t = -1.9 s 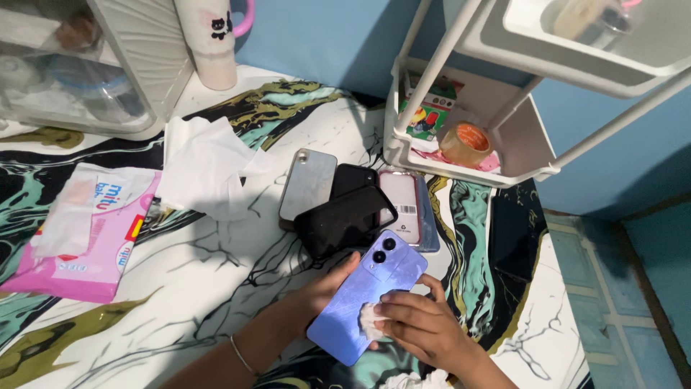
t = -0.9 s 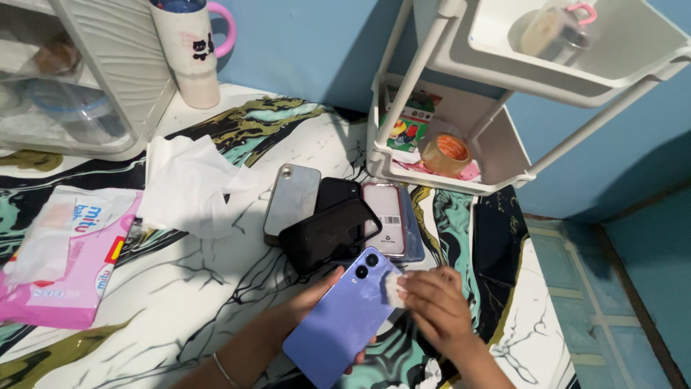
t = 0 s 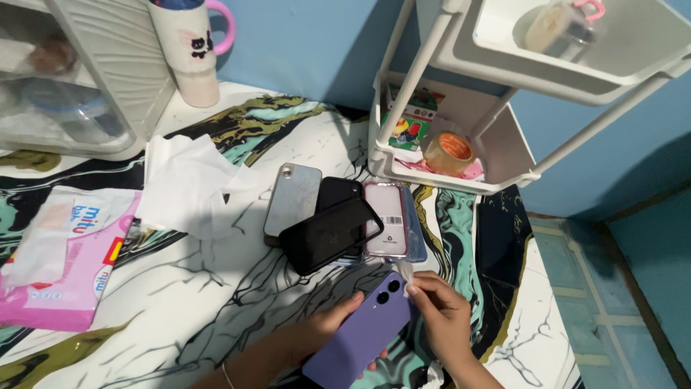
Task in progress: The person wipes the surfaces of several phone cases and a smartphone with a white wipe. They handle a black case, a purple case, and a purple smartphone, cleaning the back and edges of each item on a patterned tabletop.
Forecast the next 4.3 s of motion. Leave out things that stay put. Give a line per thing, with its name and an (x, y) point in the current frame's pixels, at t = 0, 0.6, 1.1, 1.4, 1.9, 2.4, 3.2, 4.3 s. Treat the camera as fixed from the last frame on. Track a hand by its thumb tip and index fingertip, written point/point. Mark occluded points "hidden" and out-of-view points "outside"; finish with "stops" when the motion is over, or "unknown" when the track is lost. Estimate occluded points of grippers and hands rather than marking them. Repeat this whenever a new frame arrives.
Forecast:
purple smartphone: (361, 333) (365, 305) (369, 295) (363, 270) (360, 275) (325, 238) (379, 270) (398, 287)
small wadded white wipe: (404, 271) (405, 244) (366, 276) (318, 342) (370, 293) (332, 301) (389, 255) (391, 257)
left hand: (358, 297)/(385, 338) (350, 287)/(382, 323) (355, 297)/(364, 272) (347, 288)/(350, 256) (359, 267)/(369, 265) (285, 227)/(342, 214) (347, 247)/(399, 248) (366, 276)/(387, 270)
right hand: (411, 291)/(406, 283) (414, 262)/(412, 251) (385, 295)/(372, 278) (344, 351)/(325, 341) (388, 299)/(373, 288) (355, 322)/(340, 298) (360, 320)/(387, 255) (375, 327)/(397, 256)

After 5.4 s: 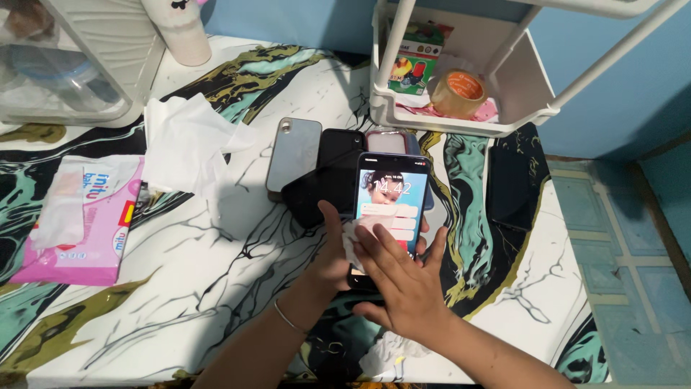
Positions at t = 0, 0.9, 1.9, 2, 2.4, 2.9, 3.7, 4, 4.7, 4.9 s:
purple smartphone: (387, 219) (390, 220) (363, 207) (366, 207) (369, 209) (369, 216) (368, 215) (393, 244) stops
small wadded white wipe: (361, 238) (379, 219) (435, 220) (431, 230) (432, 237) (434, 249) (377, 245) (436, 192) (395, 220) (399, 213)
left hand: (309, 200)/(412, 214) (344, 207)/(400, 207) (320, 181)/(391, 192) (322, 183)/(391, 191) (322, 181)/(393, 191) (342, 196)/(392, 206) (323, 185)/(389, 181) (371, 206)/(421, 222) (372, 208)/(409, 222) (377, 215)/(410, 219)
right hand: (353, 305)/(361, 245) (359, 291)/(376, 217) (450, 226)/(445, 211) (449, 221)/(434, 211) (391, 286)/(372, 270) (434, 249)/(450, 235) (386, 265)/(381, 255) (430, 214)/(427, 197) (395, 247)/(390, 229) (397, 243)/(397, 217)

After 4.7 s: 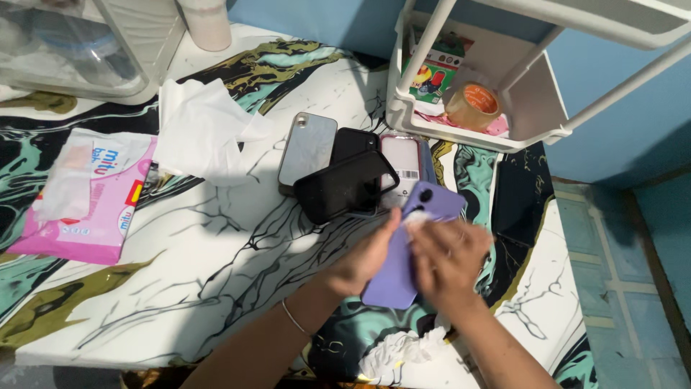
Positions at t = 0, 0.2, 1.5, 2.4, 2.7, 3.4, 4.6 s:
purple smartphone: (411, 245) (412, 248) (418, 262) (417, 259) (426, 255) (363, 196) (382, 221)
small wadded white wipe: (417, 221) (423, 215) (455, 210) (463, 215) (433, 222) (372, 235) (389, 252)
left hand: (390, 208)/(424, 225) (396, 214)/(426, 222) (400, 228)/(443, 245) (408, 239)/(440, 241) (433, 254)/(443, 251) (320, 178)/(378, 170) (349, 172)/(410, 189)
right hand: (414, 248)/(412, 229) (417, 245)/(421, 219) (444, 235)/(451, 207) (450, 239)/(463, 214) (449, 247)/(441, 220) (375, 278)/(370, 242) (412, 271)/(389, 253)

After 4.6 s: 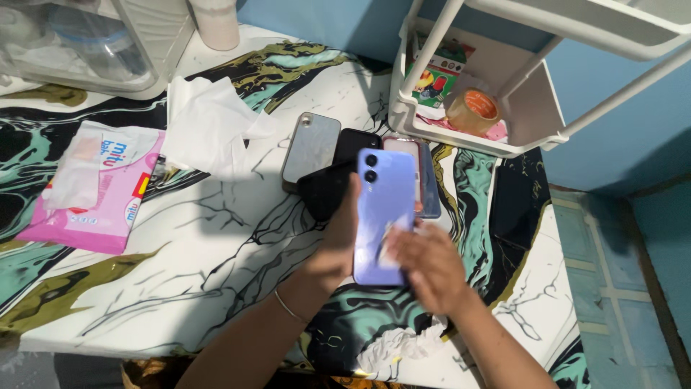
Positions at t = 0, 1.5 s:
purple smartphone: (384, 217) (378, 203)
large crumpled white tissue: (401, 346) (454, 267)
right hand: (413, 267)/(391, 248) (483, 262)/(479, 263)

